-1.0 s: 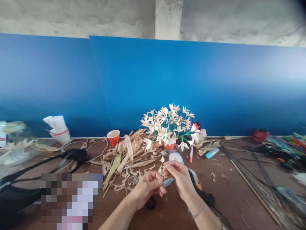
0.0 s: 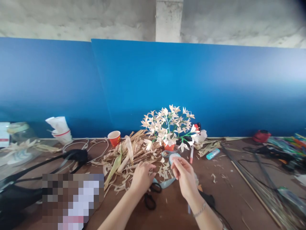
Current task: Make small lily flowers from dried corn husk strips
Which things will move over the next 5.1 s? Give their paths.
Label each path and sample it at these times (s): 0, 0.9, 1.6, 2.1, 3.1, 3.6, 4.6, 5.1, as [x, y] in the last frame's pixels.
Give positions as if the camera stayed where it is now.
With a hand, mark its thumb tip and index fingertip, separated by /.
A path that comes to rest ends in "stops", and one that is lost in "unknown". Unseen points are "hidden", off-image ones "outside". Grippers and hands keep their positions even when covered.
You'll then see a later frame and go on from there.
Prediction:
small corn husk lily on a thin stem: [158, 167] [151, 162] [152, 162] [153, 163] [155, 165] [153, 163] [151, 159] [152, 158]
left hand: [154, 172]/[156, 169] [151, 166]/[153, 165] [153, 167]/[154, 167] [154, 168]/[155, 168] [156, 171]/[158, 172] [155, 168]/[157, 170] stops
right hand: [176, 159]/[174, 162] [155, 178]/[155, 184] [155, 178]/[154, 186] [155, 178]/[155, 185] [156, 177]/[157, 184] [155, 178]/[157, 184] [154, 178]/[155, 180] [155, 178]/[155, 182]

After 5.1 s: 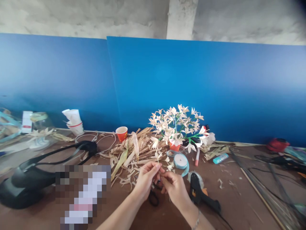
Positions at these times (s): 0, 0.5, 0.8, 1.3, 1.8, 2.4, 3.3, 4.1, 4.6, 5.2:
small corn husk lily on a thin stem: [158, 157] [158, 158] [164, 162] [169, 164] [165, 162] stops
black hot glue gun: [199, 192] [199, 192] [199, 192] [199, 192] [196, 190] [186, 185] [176, 179] stops
left hand: [160, 164]/[161, 169] [160, 165]/[161, 170] [163, 169]/[163, 170] [167, 174]/[166, 175] [162, 169]/[162, 171] stops
right hand: [160, 176]/[159, 180] [161, 175]/[159, 178] [166, 171]/[165, 169] [168, 169]/[169, 173] [205, 189]/[200, 182] [189, 188]/[186, 185] [179, 180]/[177, 181] stops

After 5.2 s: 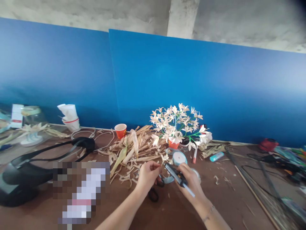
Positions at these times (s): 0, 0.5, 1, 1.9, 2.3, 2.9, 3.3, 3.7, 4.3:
small corn husk lily on a thin stem: [165, 158] [165, 158] [166, 158] [161, 155] [167, 160] [166, 164] [143, 145] [150, 154] [158, 157]
black hot glue gun: [176, 175] [179, 176] [193, 186] [194, 175] [195, 175] [198, 178] stops
light blue ribbon end: [168, 180] [168, 180] [168, 180] [168, 180] [168, 180] [168, 180] [179, 176] [178, 174] [161, 171]
left hand: [162, 167]/[161, 169] [160, 167]/[160, 169] [162, 165]/[161, 167] [159, 164]/[158, 164] [161, 167]/[161, 168] [160, 167]/[158, 168] [140, 151]/[138, 153] [149, 160]/[146, 161] [156, 166]/[154, 168]
right hand: [179, 177]/[178, 178] [179, 177]/[177, 177] [196, 189]/[195, 182] [201, 185]/[199, 175] [199, 185]/[201, 172] [157, 187]/[155, 180] [158, 182]/[153, 180] [160, 178]/[157, 180] [162, 167]/[161, 171]

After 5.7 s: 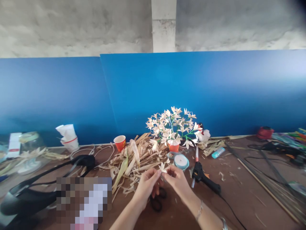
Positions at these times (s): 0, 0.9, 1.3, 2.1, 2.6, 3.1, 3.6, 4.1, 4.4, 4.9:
small corn husk lily on a thin stem: [163, 168] [163, 168] [166, 165] [164, 166] [161, 170] [158, 165] [154, 161] [154, 162] [157, 164] [158, 165]
light blue ribbon end: [162, 176] hidden hidden [163, 175] [162, 181] [159, 175] [158, 171] [161, 173] [159, 174] [160, 175]
left hand: [161, 170]/[159, 178] [161, 170]/[161, 181] [165, 175]/[162, 174] [163, 173]/[163, 173] [163, 176]/[160, 179] [158, 169]/[157, 175] [153, 165]/[153, 172] [154, 166]/[153, 173] [157, 168]/[156, 176] [158, 168]/[158, 176]
right hand: [163, 172]/[167, 178] [162, 173]/[164, 177] [165, 170]/[167, 174] [164, 170]/[165, 174] [162, 176]/[163, 177] [164, 174]/[162, 173] [168, 174]/[165, 176] [166, 175]/[163, 172] [162, 174]/[160, 174] [163, 173]/[163, 178]

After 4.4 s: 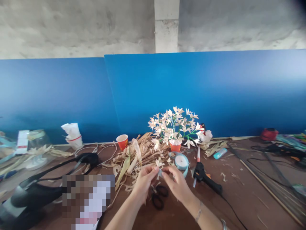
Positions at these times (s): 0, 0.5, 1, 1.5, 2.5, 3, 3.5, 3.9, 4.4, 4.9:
small corn husk lily on a thin stem: [159, 164] [160, 164] [162, 168] [163, 171] [163, 169] [162, 168] [162, 167] [165, 170] [167, 166] [166, 166]
light blue ribbon end: [161, 173] [162, 174] [163, 178] [165, 182] [165, 181] [165, 179] [166, 181] [167, 183] [169, 182] [167, 180]
left hand: [159, 167]/[158, 175] [160, 167]/[159, 175] [161, 171]/[162, 175] [164, 176]/[163, 179] [164, 175]/[162, 179] [162, 173]/[161, 178] [163, 174]/[163, 179] [166, 178]/[164, 181] [166, 173]/[163, 177] [165, 173]/[162, 178]
right hand: [164, 173]/[162, 173] [164, 172]/[164, 177] [166, 171]/[166, 163] [165, 173]/[166, 175] [165, 174]/[161, 170] [169, 175]/[169, 161] [164, 174]/[161, 174] [164, 175]/[162, 176] [164, 171]/[165, 173] [165, 170]/[163, 173]

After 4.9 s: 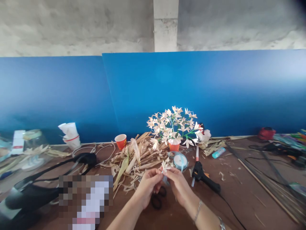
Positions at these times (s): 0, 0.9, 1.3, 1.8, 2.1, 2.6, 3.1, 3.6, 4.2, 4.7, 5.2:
light blue ribbon end: [165, 180] [167, 181] [166, 180] [167, 179] [166, 179] [167, 180] [165, 178] [166, 179] [166, 178] [166, 178] [164, 174]

